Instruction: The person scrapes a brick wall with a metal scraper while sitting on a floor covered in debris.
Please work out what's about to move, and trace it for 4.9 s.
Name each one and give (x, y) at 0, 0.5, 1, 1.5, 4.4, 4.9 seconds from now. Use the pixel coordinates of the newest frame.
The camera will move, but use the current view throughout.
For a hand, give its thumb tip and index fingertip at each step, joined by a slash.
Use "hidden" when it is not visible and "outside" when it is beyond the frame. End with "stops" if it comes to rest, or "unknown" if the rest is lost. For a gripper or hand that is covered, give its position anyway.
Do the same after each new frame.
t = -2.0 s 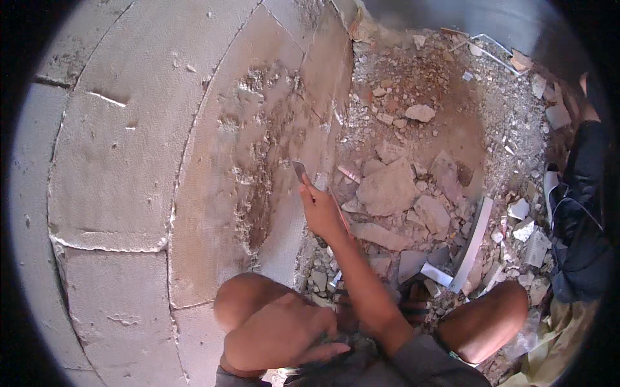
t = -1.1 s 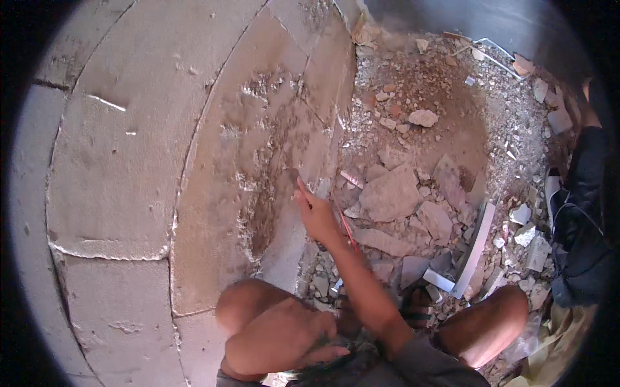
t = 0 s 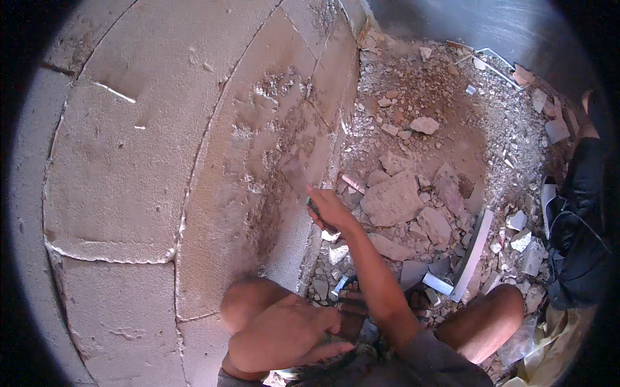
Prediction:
metal scraper with black and green handle: (307, 196) (318, 215) (294, 214) (293, 192) hidden hidden
left hand: (351, 347)/(331, 327) (349, 345)/(329, 324) (347, 344)/(329, 324) (340, 327)/(330, 301) unknown
right hand: (308, 188)/(312, 210) (319, 214)/(320, 202) (291, 213)/(295, 194) (292, 195)/(298, 180) unknown

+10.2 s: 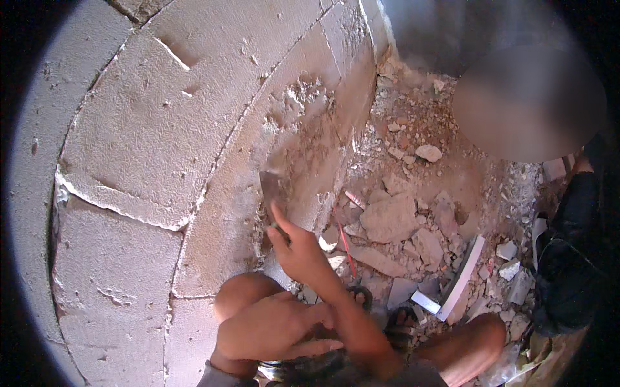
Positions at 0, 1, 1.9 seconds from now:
metal scraper with black and green handle: (272, 208) (285, 212) (297, 201)
right hand: (276, 235)/(282, 209) (287, 232)/(289, 206) (295, 223)/(299, 196)

